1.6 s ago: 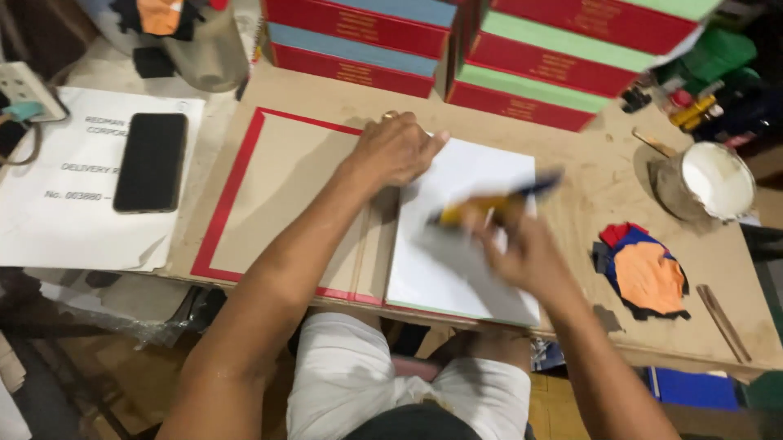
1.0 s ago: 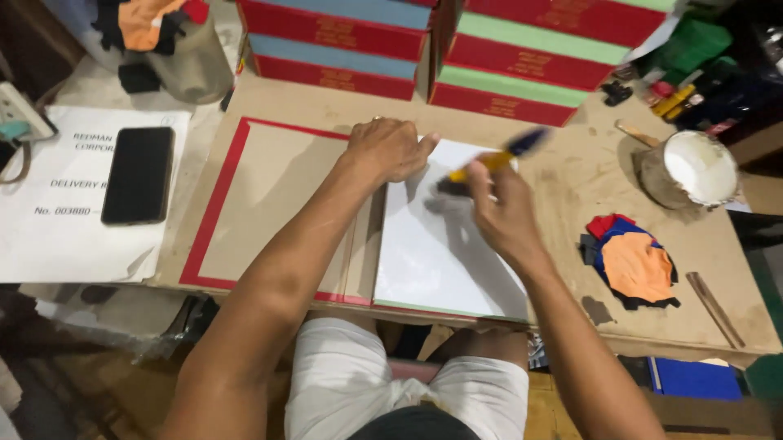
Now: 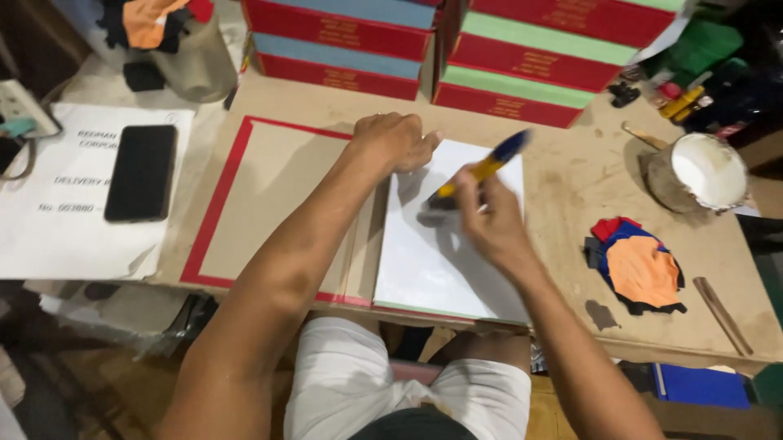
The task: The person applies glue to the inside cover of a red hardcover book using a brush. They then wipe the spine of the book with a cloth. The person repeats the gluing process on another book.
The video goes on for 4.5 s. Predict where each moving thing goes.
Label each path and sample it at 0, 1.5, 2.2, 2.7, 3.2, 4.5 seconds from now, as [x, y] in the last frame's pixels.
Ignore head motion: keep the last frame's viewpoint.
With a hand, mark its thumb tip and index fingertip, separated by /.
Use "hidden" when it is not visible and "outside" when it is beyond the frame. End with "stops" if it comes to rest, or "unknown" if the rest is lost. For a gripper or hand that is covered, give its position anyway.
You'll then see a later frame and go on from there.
yellow-handled glue brush: [475, 175] [573, 307] [657, 277] [555, 229] [569, 166] [432, 116]
left hand: [435, 131]/[410, 137] [440, 130]/[414, 138] [451, 174]/[423, 172] [446, 328]/[417, 292] [451, 321]/[421, 289] [401, 298]/[413, 301]
right hand: [460, 182]/[457, 187] [548, 306]/[533, 318] [632, 276]/[610, 279] [526, 249]/[526, 245] [544, 187]/[551, 176] [428, 147]/[436, 153]

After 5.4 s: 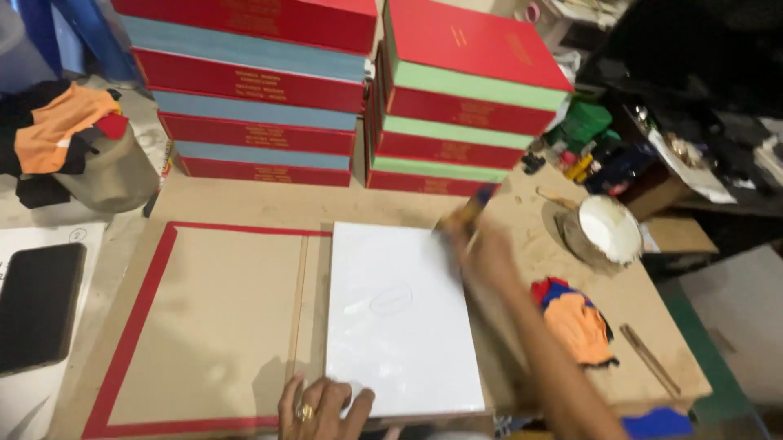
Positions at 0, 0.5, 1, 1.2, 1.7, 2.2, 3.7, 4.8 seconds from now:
yellow-handled glue brush: [465, 213] [508, 427] [440, 354] [376, 366] [375, 298] [658, 281] hidden [649, 298]
red hardcover book with green page edges: [316, 324] [316, 324] [316, 324] [316, 324] [316, 324] [316, 324] [316, 324] [335, 340]
left hand: [403, 419]/[369, 395] [411, 437]/[376, 403] [325, 393]/[325, 379] [366, 437]/[338, 402] [369, 434]/[338, 397] [324, 397]/[330, 398] [321, 212]/[314, 213] [273, 298]/[266, 282]
right hand: [460, 225]/[459, 224] [500, 426]/[482, 412] [408, 364]/[407, 353] [375, 364]/[368, 349] [380, 295]/[365, 302] [632, 263]/[632, 263] [543, 437]/[530, 424] [518, 433]/[497, 428]

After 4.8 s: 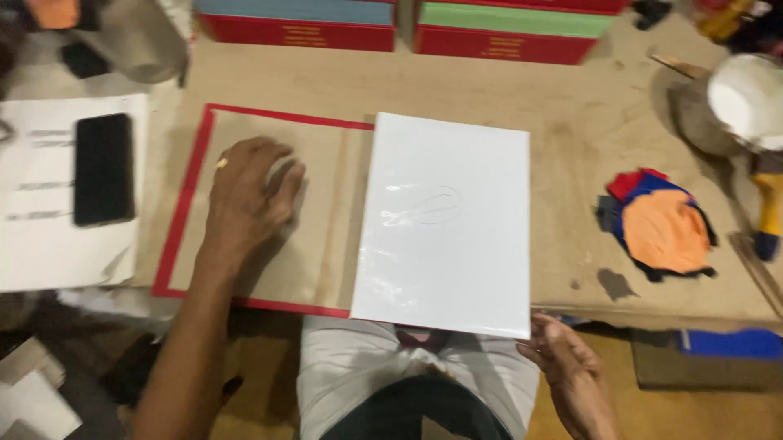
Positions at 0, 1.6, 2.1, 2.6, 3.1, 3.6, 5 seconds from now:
red hardcover book with green page edges: [361, 218] [335, 171] [329, 180] [343, 223] [353, 230] [366, 229] hidden
left hand: [296, 169]/[287, 152] [201, 205]/[186, 182] [201, 208]/[169, 177] [191, 180]/[176, 173] [186, 170]/[212, 155] [237, 159]/[260, 149] unknown

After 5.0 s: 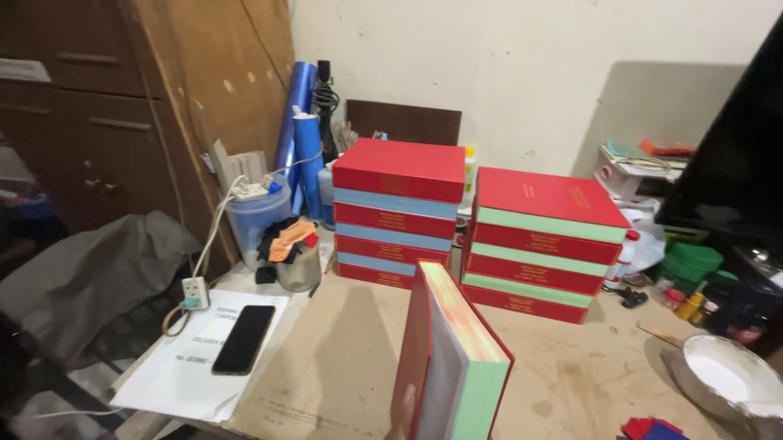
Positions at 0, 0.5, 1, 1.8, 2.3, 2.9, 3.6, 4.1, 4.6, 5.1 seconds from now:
red hardcover book with green page edges: hidden [401, 360] [391, 361] [404, 359] [399, 343] [429, 349] [518, 421] [491, 379] [472, 384] [451, 390]

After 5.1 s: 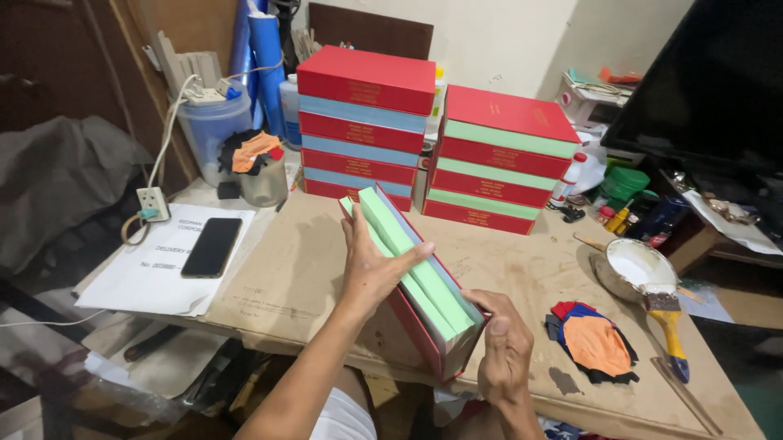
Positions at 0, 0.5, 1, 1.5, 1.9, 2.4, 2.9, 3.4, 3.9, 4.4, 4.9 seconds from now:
red hardcover book with green page edges: [414, 281] [415, 282] [404, 273] [410, 264] [409, 258] [410, 258] [408, 258] [400, 259] [398, 252] [398, 256] [399, 258]
orange, blue and red cloth pad: [593, 342] [593, 342] [581, 322] [422, 311] [417, 242] [415, 337] [426, 364] [411, 231] [428, 275] [418, 261] [433, 269]
left hand: [434, 246]/[349, 203] [393, 260]/[334, 208] [381, 210]/[367, 149] [393, 203]/[379, 151] [405, 205]/[389, 156] [402, 207]/[384, 151] [399, 204]/[376, 151] [391, 206]/[372, 154] [387, 203]/[373, 151] [388, 207]/[372, 155] [389, 212]/[375, 158]
right hand: [502, 318]/[465, 294] [511, 311]/[480, 288] [570, 328]/[576, 316] [424, 349]/[416, 303] [403, 256]/[405, 247] [409, 367]/[400, 360] [425, 404]/[440, 355] [398, 251]/[394, 248] [437, 299]/[426, 282] [413, 288]/[398, 277] [444, 296]/[426, 284]

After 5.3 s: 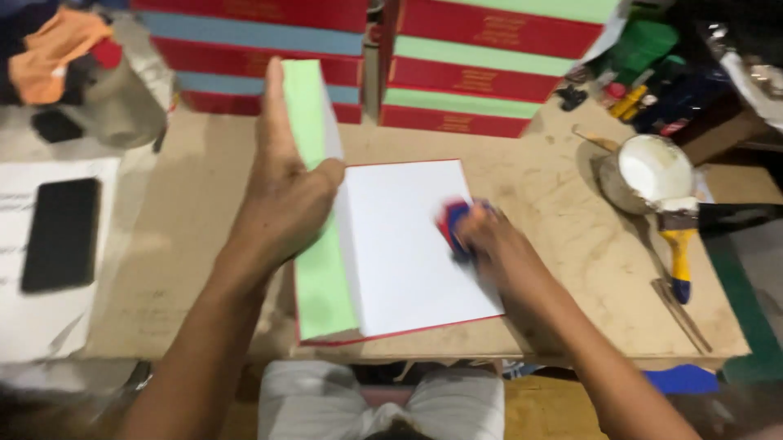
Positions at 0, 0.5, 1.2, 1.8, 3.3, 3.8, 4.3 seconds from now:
red hardcover book with green page edges: [365, 232] [347, 237] [346, 245] [380, 295] [441, 327] stops
orange, blue and red cloth pad: [464, 227] [400, 286] [397, 320] [577, 288] [552, 279] [566, 280] [563, 270]
left hand: [331, 166]/[272, 62] [337, 163]/[277, 59] [348, 166]/[287, 55] [351, 183]/[308, 65] [286, 307]/[278, 283] [329, 393]/[304, 338] unknown
right hand: [468, 250]/[464, 246] [402, 324]/[379, 311] [400, 356]/[375, 356] [593, 309]/[575, 276] [569, 258]/[552, 285] [585, 263]/[572, 289] [587, 261]/[567, 272]

